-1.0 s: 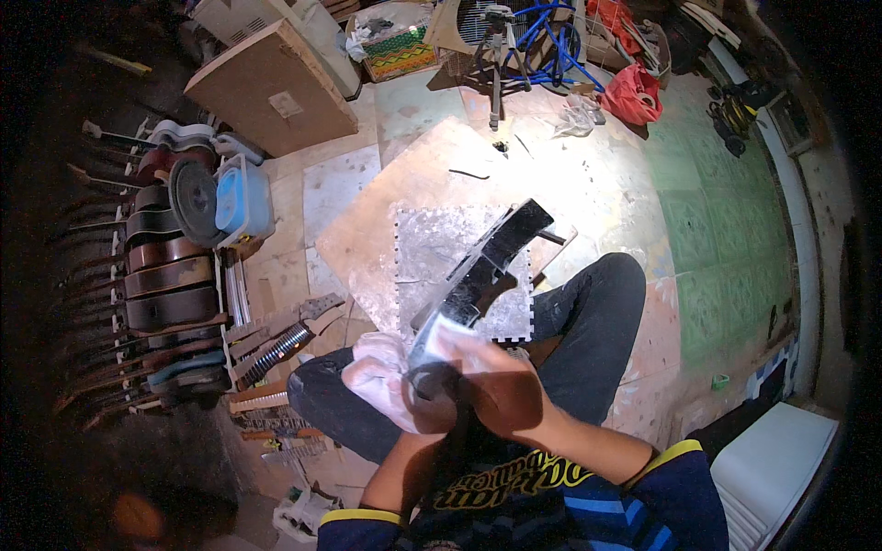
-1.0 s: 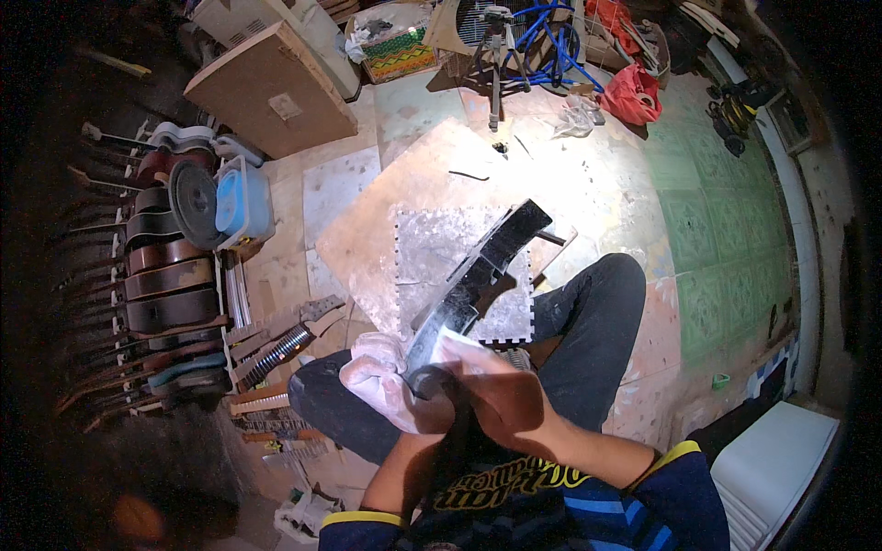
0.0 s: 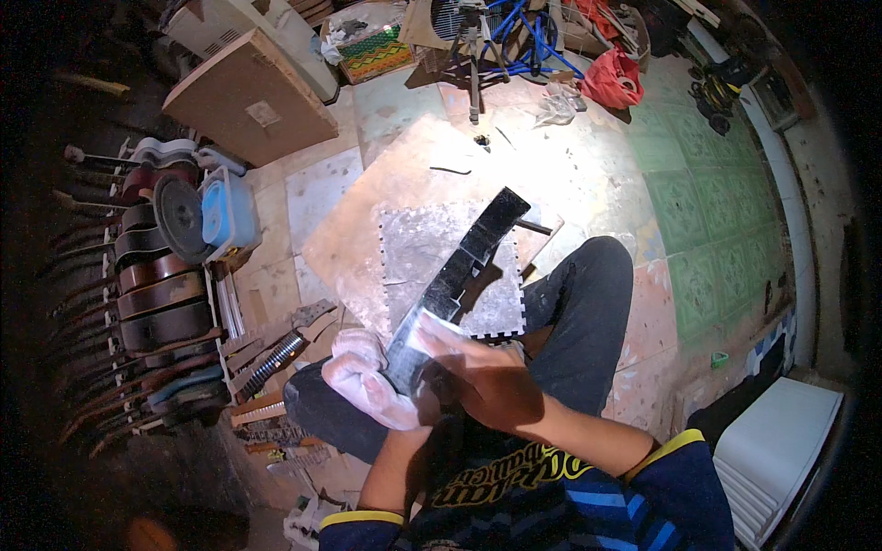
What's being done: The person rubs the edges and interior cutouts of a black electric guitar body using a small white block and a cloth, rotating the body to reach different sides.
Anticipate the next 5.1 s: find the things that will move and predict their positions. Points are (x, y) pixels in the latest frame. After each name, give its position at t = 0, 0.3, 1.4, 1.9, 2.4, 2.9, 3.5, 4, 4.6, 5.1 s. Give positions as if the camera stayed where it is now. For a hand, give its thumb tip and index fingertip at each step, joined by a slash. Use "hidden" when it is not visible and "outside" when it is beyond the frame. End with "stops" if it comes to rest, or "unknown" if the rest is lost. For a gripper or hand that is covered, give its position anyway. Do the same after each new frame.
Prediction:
black electric guitar body: (452, 280) (454, 282) (452, 282) (458, 279) (464, 278) (467, 281) (469, 285) (470, 293) stops
small white sanding block: (431, 333) (443, 344) (434, 343) (432, 327) (434, 326) (440, 326) (425, 382) (427, 384) (443, 348) (437, 360)
left hand: (429, 410)/(400, 350) (428, 409)/(401, 348) (433, 397)/(412, 336) (439, 394)/(420, 332) (435, 387)/(417, 326) (443, 390)/(427, 330) (437, 402)/(422, 343) (442, 408)/(426, 348) stops
right hand: (451, 377)/(424, 342) (451, 381)/(428, 331) (459, 381)/(422, 338) (457, 370)/(425, 325) (455, 376)/(430, 332) (463, 380)/(433, 339) (455, 429)/(422, 382) (464, 423)/(424, 399) (459, 387)/(429, 349) (465, 385)/(431, 352)

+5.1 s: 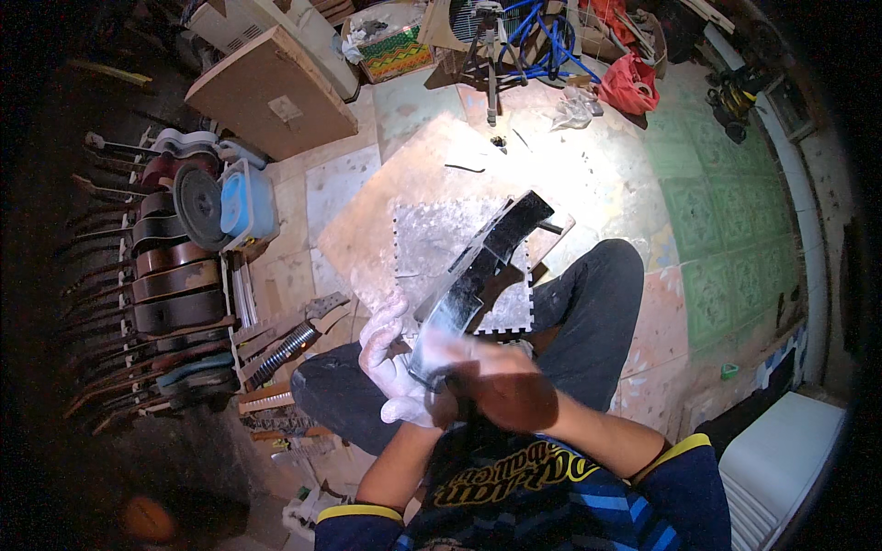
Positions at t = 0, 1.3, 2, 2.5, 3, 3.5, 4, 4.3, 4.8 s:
black electric guitar body: (473, 280) (469, 275) (466, 274) (469, 274) (455, 257) (455, 243) (447, 240) (440, 256) (462, 244)
small white sanding block: (441, 346) (430, 349) (436, 338) (449, 328) (445, 300) (440, 281) (516, 271) (541, 298) (527, 292)
left hand: (447, 390)/(436, 332) (436, 386)/(431, 329) (445, 390)/(438, 335) (428, 393)/(420, 329) (331, 322)/(353, 257) (318, 295)/(349, 241) (349, 255)/(338, 263) (328, 275)/(318, 300) (367, 278)/(362, 292)
right hand: (467, 373)/(435, 338) (460, 388)/(430, 353) (470, 367)/(421, 338) (480, 374)/(438, 329) (457, 342)/(434, 301) (455, 325)/(427, 267) (517, 298)/(510, 259) (543, 321)/(537, 291) (530, 313)/(525, 285)

